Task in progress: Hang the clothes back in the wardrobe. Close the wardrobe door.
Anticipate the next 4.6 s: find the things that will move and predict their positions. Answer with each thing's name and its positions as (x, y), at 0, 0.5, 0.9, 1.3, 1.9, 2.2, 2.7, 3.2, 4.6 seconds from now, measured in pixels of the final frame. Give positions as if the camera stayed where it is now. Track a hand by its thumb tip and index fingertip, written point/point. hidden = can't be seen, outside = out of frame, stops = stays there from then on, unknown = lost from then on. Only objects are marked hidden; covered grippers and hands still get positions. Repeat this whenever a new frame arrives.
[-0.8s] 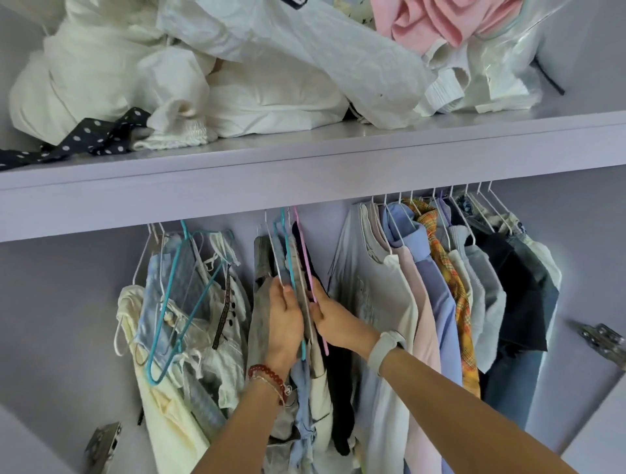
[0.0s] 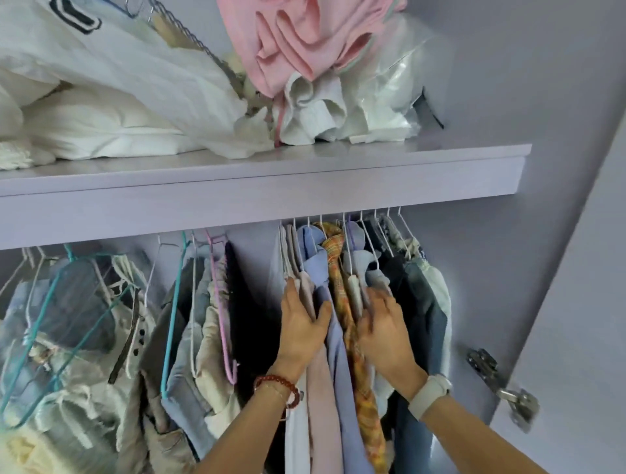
bunch of pastel and plaid shirts: (333, 352) (338, 351) (329, 349) (309, 353) (286, 356) (293, 351) (300, 347) (298, 351) outside
bunch of gray and dark tops: (416, 323) (416, 323) (416, 323) (416, 323) (416, 323) (416, 323) (389, 327) (387, 319) outside
left hand: (327, 301)/(293, 275) (326, 300)/(291, 276) (318, 299)/(284, 278) (297, 302)/(287, 278) (280, 308)/(268, 283) (305, 298)/(273, 267) (321, 308)/(302, 270) (313, 307)/(296, 270) outside
right hand: (367, 313)/(367, 288) (370, 301)/(381, 276) (341, 297)/(363, 279) (301, 313)/(302, 279) (288, 317)/(287, 291) (347, 302)/(338, 283) (365, 275)/(393, 240) (422, 272)/(405, 238) unknown

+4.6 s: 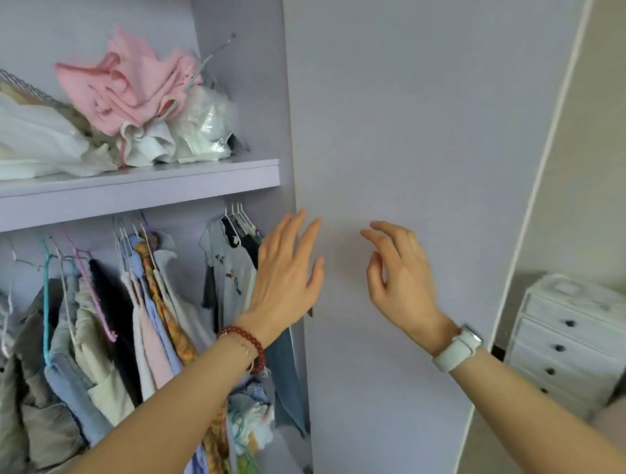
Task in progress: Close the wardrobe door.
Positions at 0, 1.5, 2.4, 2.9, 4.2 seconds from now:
pale wardrobe door: (416, 215) (174, 168) (137, 222) stops
left hand: (318, 257)/(314, 219) (63, 232)/(31, 164) unknown
right hand: (378, 252)/(366, 231) (138, 290)/(99, 242) outside unknown

